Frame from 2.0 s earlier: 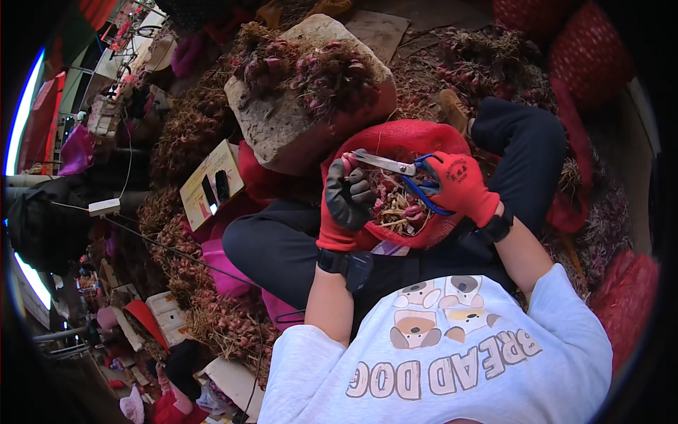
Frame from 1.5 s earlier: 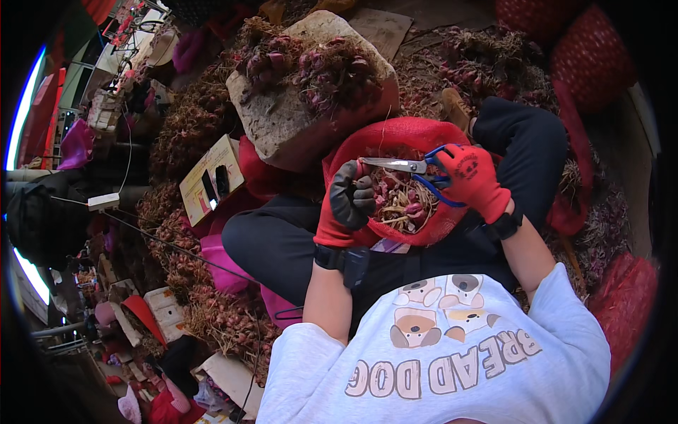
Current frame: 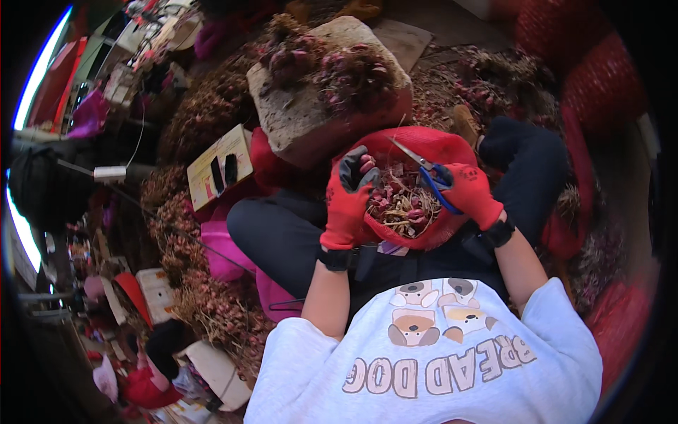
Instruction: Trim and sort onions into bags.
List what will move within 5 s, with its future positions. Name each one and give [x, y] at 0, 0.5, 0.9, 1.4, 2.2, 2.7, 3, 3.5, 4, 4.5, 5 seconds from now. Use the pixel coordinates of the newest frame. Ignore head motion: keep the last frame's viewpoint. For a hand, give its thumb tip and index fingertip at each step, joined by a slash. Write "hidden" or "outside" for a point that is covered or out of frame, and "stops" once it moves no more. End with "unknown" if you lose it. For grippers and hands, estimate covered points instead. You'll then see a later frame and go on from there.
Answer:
blue-handled scissors: [428, 167] [423, 164] [430, 155] [434, 154] [406, 184] [406, 189] [408, 181] [411, 187] [415, 186] [413, 156] [435, 151]
small red onion: [368, 164] [262, 295] hidden hidden hidden hidden hidden hidden hidden hidden hidden
small red onion: hidden hidden hidden hidden [362, 176] [372, 180] [370, 172] [367, 177] [368, 175] [403, 176] [406, 181]
left hand: [372, 172]/[365, 152] [270, 296]/[260, 283] [274, 239]/[260, 220] [408, 198]/[406, 189] [345, 172]/[360, 159] [367, 181]/[368, 166] [356, 174]/[366, 162] [359, 178]/[367, 168] [368, 185]/[367, 167] [397, 192]/[399, 169] [408, 194]/[406, 176]
right hand: [431, 187]/[435, 178] [429, 184]/[426, 167] [434, 180]/[442, 155] [437, 178]/[448, 162] [412, 207]/[418, 183] [419, 214]/[426, 192] [415, 204]/[420, 189] [425, 207]/[431, 189] [429, 206]/[434, 185] [413, 179]/[405, 173] [427, 171]/[414, 170]

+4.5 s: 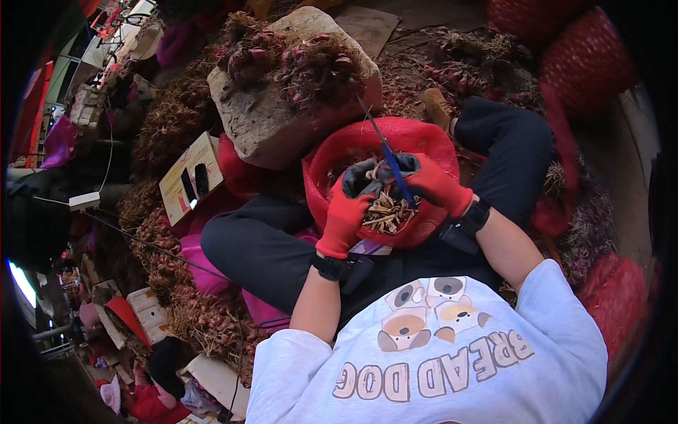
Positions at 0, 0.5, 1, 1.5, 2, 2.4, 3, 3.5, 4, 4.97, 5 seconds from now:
blue-handled scissors: [387, 149] [410, 142] [418, 137] [398, 154] [411, 132] [408, 137] [406, 140] [394, 149] [381, 163] [386, 179] [390, 177]
small red onion: [378, 172] [382, 177] [389, 162] [382, 170] [392, 167] [393, 170] [392, 168] [378, 172] [373, 172] [334, 168] [341, 163]
left hand: [373, 190]/[373, 164] [385, 190]/[381, 172] [378, 183]/[383, 177] [373, 181]/[375, 163] [387, 183]/[382, 161] [388, 185]/[384, 167] [393, 187]/[386, 172] [376, 183]/[377, 172] [351, 176]/[363, 168] [328, 171]/[330, 163] [332, 168]/[332, 160]
right hand: [389, 175]/[379, 168] [403, 164]/[389, 163] [411, 153]/[398, 154] [394, 178]/[385, 153] [408, 165]/[396, 158] [407, 165]/[397, 167] [406, 164]/[391, 162] [397, 172]/[387, 165] [387, 180]/[388, 170] [398, 202]/[401, 182] [398, 201]/[402, 183]

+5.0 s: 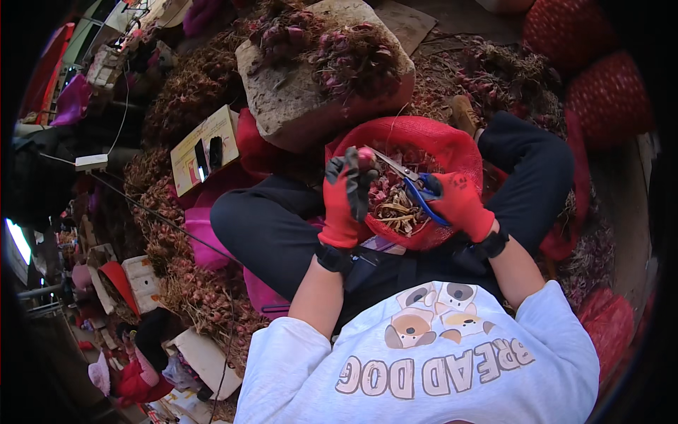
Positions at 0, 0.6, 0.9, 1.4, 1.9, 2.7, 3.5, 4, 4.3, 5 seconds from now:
blue-handled scissors: [411, 177] [402, 153] [421, 145] [417, 148] [404, 151] [422, 139] [423, 146] [424, 142] [438, 136] [423, 154]
small red onion: [364, 157] [392, 164] [400, 170] [405, 172] [398, 170] [408, 178] [402, 178] [401, 176] [386, 180] [402, 167]
left hand: [354, 160]/[355, 152] [391, 177]/[395, 169] [406, 180]/[399, 160] [405, 180]/[401, 159] [405, 179]/[398, 160] [415, 182]/[410, 163] [390, 175]/[391, 162] [395, 178]/[398, 171] [378, 165]/[383, 159] [401, 183]/[403, 163]
right hand: [417, 203]/[422, 185] [410, 176]/[413, 151] [414, 174]/[412, 153] [413, 176]/[414, 152] [408, 177]/[409, 153] [421, 166]/[414, 157] [418, 160]/[416, 145] [421, 165]/[412, 153] [427, 159]/[416, 149] [413, 172]/[410, 157]

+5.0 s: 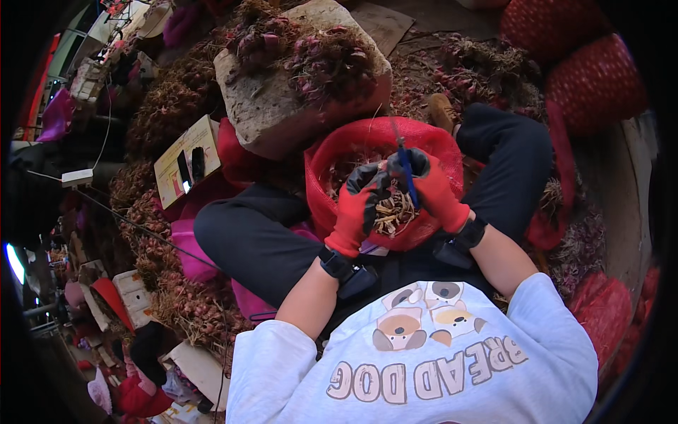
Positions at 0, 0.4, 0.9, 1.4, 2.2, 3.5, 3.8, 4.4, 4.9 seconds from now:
blue-handled scissors: [403, 154] [392, 156] [396, 172] [400, 174] [403, 152] [371, 158] [391, 147] [387, 152] [396, 178]
small red onion: [382, 167] [369, 166] [353, 172] [355, 171] [336, 163] [363, 175] [366, 183] [358, 180] [342, 167]
left hand: [382, 184]/[383, 164] [355, 167]/[368, 157] [353, 175]/[359, 166] [350, 176]/[357, 168] [322, 164]/[339, 149] [358, 187]/[363, 168] [364, 184]/[368, 173] [355, 184]/[358, 171] [334, 173]/[336, 157]
right hand: [393, 172]/[390, 157] [390, 181]/[397, 156] [404, 187]/[409, 162] [410, 196]/[412, 170] [401, 176]/[401, 166] [374, 187]/[370, 163] [379, 181]/[380, 166] [382, 170]/[386, 164] [402, 196]/[412, 175]

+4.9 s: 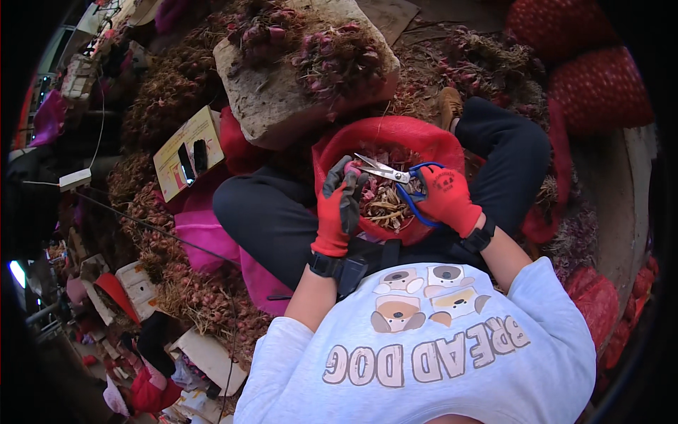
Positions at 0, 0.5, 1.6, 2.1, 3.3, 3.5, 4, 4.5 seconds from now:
blue-handled scissors: [403, 178] [401, 183] [402, 184] [400, 176] [412, 97] [407, 100] [370, 113] [358, 104]
small red onion: [353, 170] [357, 176] [357, 175] [332, 186] hidden hidden hidden hidden
left hand: [346, 176]/[347, 158] [356, 180]/[352, 163] [353, 182]/[359, 162] [328, 189]/[327, 173] [333, 107]/[305, 94] [325, 101]/[307, 85] [324, 113]/[309, 92] [329, 111]/[314, 94]
right hand: [409, 196]/[418, 176] [408, 199]/[415, 183] [412, 200]/[416, 178] [405, 191]/[411, 173] [417, 114]/[422, 100] [408, 115]/[413, 104] [377, 126]/[373, 130] [362, 108]/[374, 129]

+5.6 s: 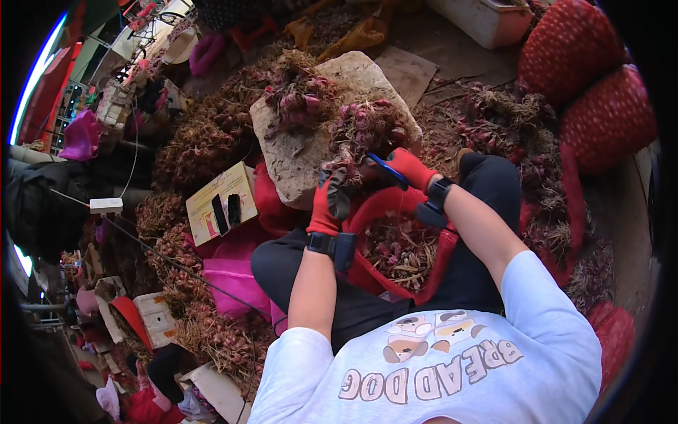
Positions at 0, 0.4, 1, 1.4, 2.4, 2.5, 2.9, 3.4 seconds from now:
blue-handled scissors: [373, 158] [402, 187] [437, 198] [436, 196] [415, 202] [416, 201] [424, 197] [424, 206]
small cluster of red onions: [339, 170] [372, 206] [410, 232] [408, 225] [382, 220] [385, 223] [402, 232] [410, 226]
left hand: [338, 175]/[342, 164] [352, 214]/[369, 205] [409, 231]/[412, 225] [394, 221]/[400, 214] [370, 224]/[380, 212] [374, 228]/[383, 215] [398, 238]/[404, 226] [400, 230]/[406, 224]
right hand: [371, 163]/[392, 173] [409, 198]/[404, 207] [431, 224]/[424, 222] [429, 215]/[420, 217] [417, 218]/[415, 210] [416, 219]/[411, 212] [418, 219]/[411, 212] [418, 223]/[418, 209]

